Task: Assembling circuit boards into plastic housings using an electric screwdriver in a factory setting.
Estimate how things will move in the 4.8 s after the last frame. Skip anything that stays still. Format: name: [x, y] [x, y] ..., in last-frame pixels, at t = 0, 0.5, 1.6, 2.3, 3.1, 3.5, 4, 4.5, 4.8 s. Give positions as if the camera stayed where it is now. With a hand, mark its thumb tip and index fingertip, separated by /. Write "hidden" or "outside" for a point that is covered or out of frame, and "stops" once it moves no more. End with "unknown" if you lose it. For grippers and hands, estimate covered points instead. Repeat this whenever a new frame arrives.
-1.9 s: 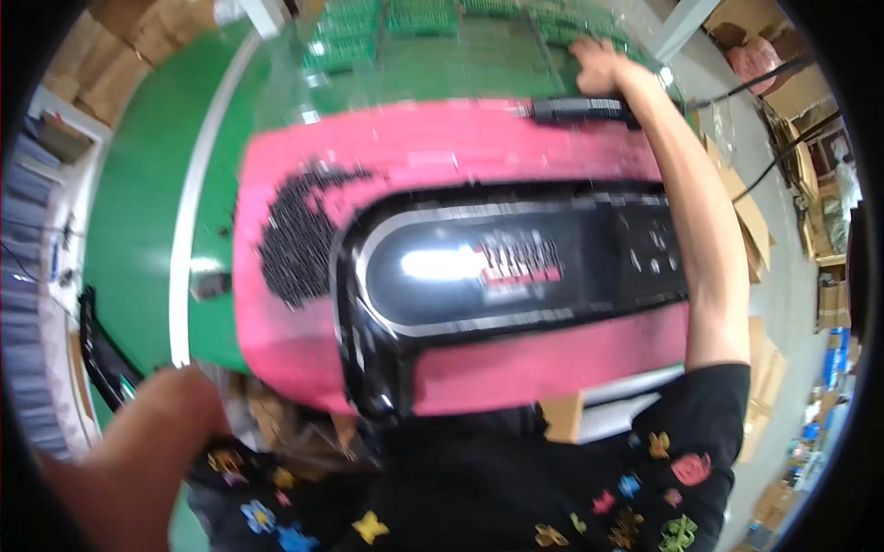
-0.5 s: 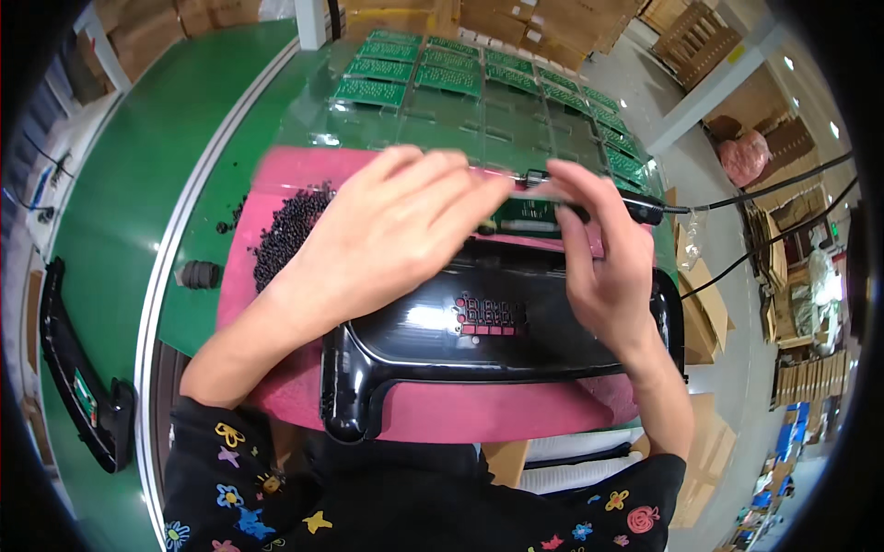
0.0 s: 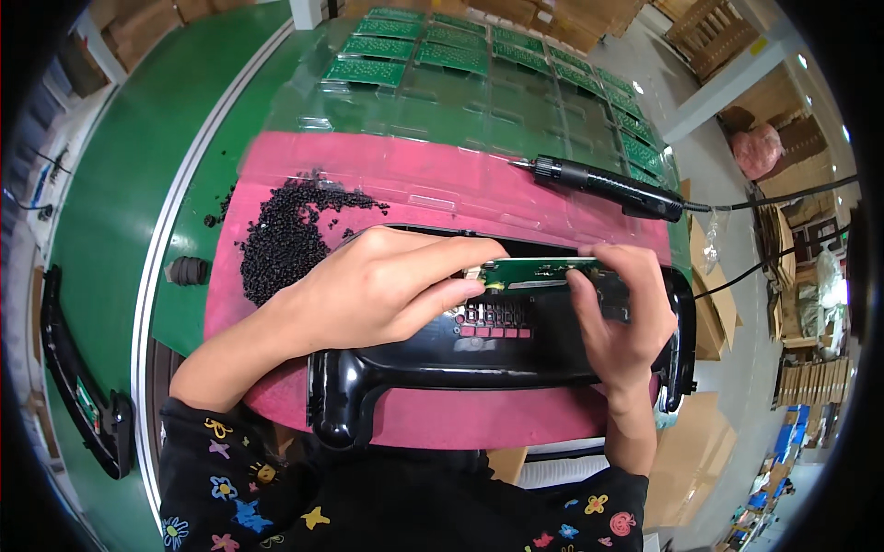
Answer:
green circuit board: [536, 273] [515, 325] [493, 316] [492, 312] [497, 314] [527, 325] [487, 315] stops
black electric screwdriver: [605, 185] [605, 185] [605, 185] [605, 185] [605, 185] [605, 185] [605, 185] [630, 141] [625, 198]
left hand: [469, 290]/[496, 252] [450, 357]/[501, 275] [445, 344]/[470, 282] [444, 341]/[470, 279] [447, 351]/[476, 273] [437, 353]/[464, 265] [443, 351]/[466, 263] [466, 308]/[468, 242] [482, 309]/[476, 256]
right hand: [581, 269]/[598, 245] [587, 313]/[580, 296] [534, 352]/[544, 291] [536, 349]/[544, 287] [545, 361]/[557, 320] [706, 521]/[735, 533] [625, 220]/[646, 199] [596, 168]/[614, 129] [541, 258]/[581, 201]

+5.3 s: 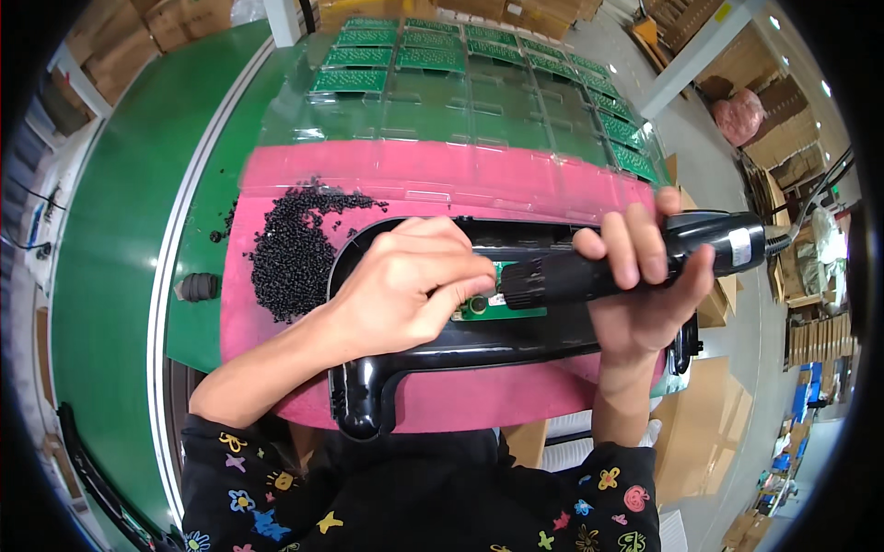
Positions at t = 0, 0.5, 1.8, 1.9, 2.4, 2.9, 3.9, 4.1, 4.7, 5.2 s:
black electric screwdriver: [633, 259] [669, 304] [651, 312] [676, 298] [660, 257] [649, 224] [639, 281] [621, 276] [592, 213] [607, 240]
left hand: [474, 282]/[482, 274] [483, 301]/[486, 294] [483, 309]/[473, 291] [482, 286]/[466, 278] [476, 292]/[469, 285] [470, 304]/[468, 297] [402, 210]/[387, 181] [304, 199]/[284, 181] [286, 200]/[283, 187] [354, 190]/[353, 181]
right hand: [707, 253]/[667, 187] [744, 324]/[734, 269] [688, 335]/[688, 261] [685, 294]/[686, 235] [637, 235]/[645, 206] [596, 209]/[608, 183] [685, 325]/[659, 240] [658, 307]/[634, 223] [515, 227]/[522, 181] [590, 218]/[573, 196]

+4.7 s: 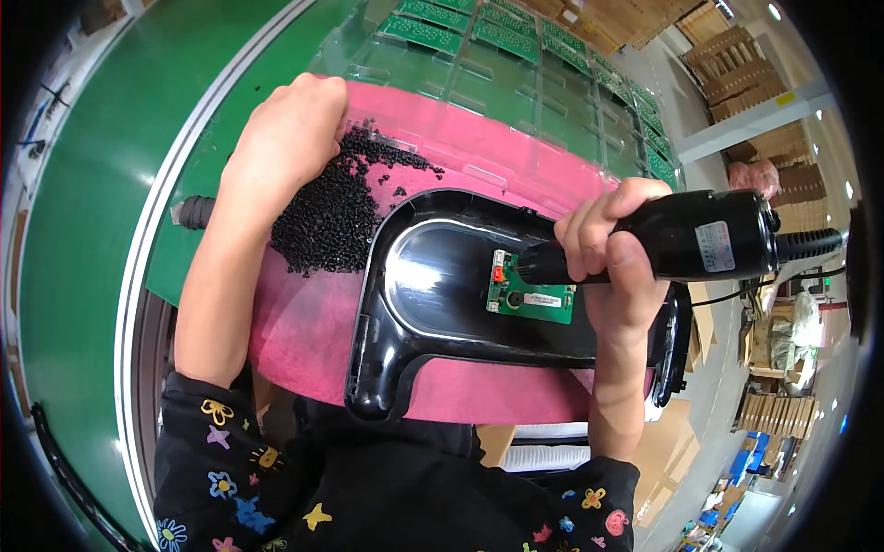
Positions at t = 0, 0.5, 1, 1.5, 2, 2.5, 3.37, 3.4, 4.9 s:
black electric screwdriver: [649, 241] [654, 270] [675, 309] [686, 313] [677, 320] [678, 319] [669, 310] [669, 312] [676, 323]
left hand: [325, 136]/[326, 121] [417, 146]/[417, 135] [534, 297]/[545, 283] [504, 283]/[505, 269] [521, 313]/[552, 257] [521, 316]/[550, 269] [516, 267]/[513, 253] [517, 266]/[512, 253] [509, 299]/[524, 282]
right hand: [613, 240]/[619, 196] [670, 251]/[655, 225] [751, 303]/[736, 276] [761, 320]/[751, 289] [751, 327]/[740, 292] [754, 337]/[741, 299] [681, 321]/[679, 265] [670, 326]/[675, 268] [728, 343]/[718, 288]

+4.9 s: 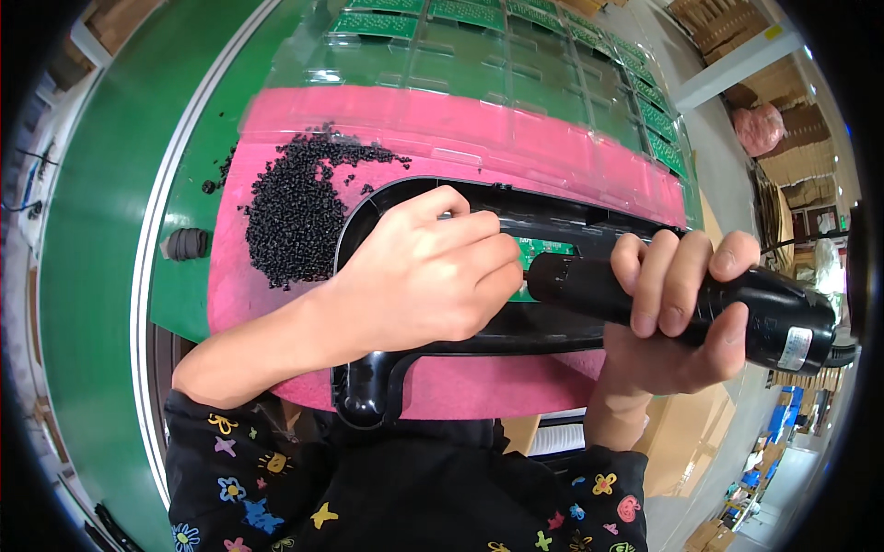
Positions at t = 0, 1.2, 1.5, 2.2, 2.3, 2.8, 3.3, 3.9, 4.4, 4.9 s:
black plastic housing: [511, 290] [511, 290] [511, 290] [511, 290] [511, 290] [511, 290] [529, 281] [528, 296] [505, 170] hidden
green circuit board: [528, 262] [528, 262] [528, 262] [524, 270] [525, 271] [526, 270] [542, 296] stops
black electric screwdriver: [677, 302] [674, 304] [694, 319] [699, 283] [700, 284] [694, 281] [692, 272] [656, 192] [642, 169] [625, 146]
left hand: [495, 286]/[506, 267] [492, 274]/[491, 261] [503, 293]/[515, 264] [464, 302]/[502, 245] [466, 300]/[502, 245] [479, 294]/[506, 240] [461, 217]/[474, 179] [447, 249]/[435, 227] [237, 239]/[240, 205] [85, 136]/[104, 129]
right hand: [741, 323]/[726, 253] [724, 335]/[710, 256] [771, 353]/[757, 282] [715, 282]/[709, 239] [713, 283]/[709, 241] [688, 282]/[678, 248] [678, 274]/[669, 238] [687, 211]/[682, 200] [717, 326]/[738, 333] [676, 415]/[689, 425]

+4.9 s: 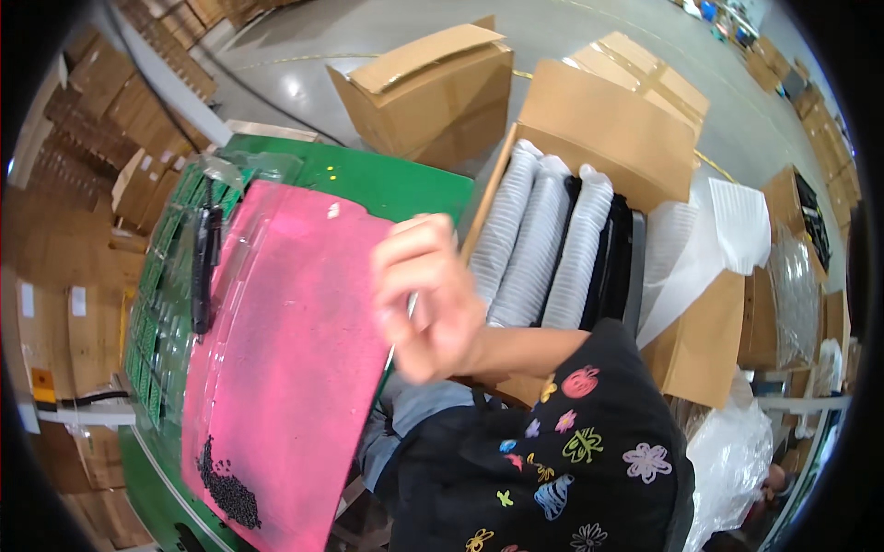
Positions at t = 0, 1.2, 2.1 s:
black plastic housing: [615, 269] [629, 279] [243, 489]
left hand: outside/[170, 547] [243, 481]/[235, 466] [262, 433]/[254, 427]
right hand: [389, 296]/[388, 291] [648, 267]/[646, 243] [228, 287]/[216, 276]

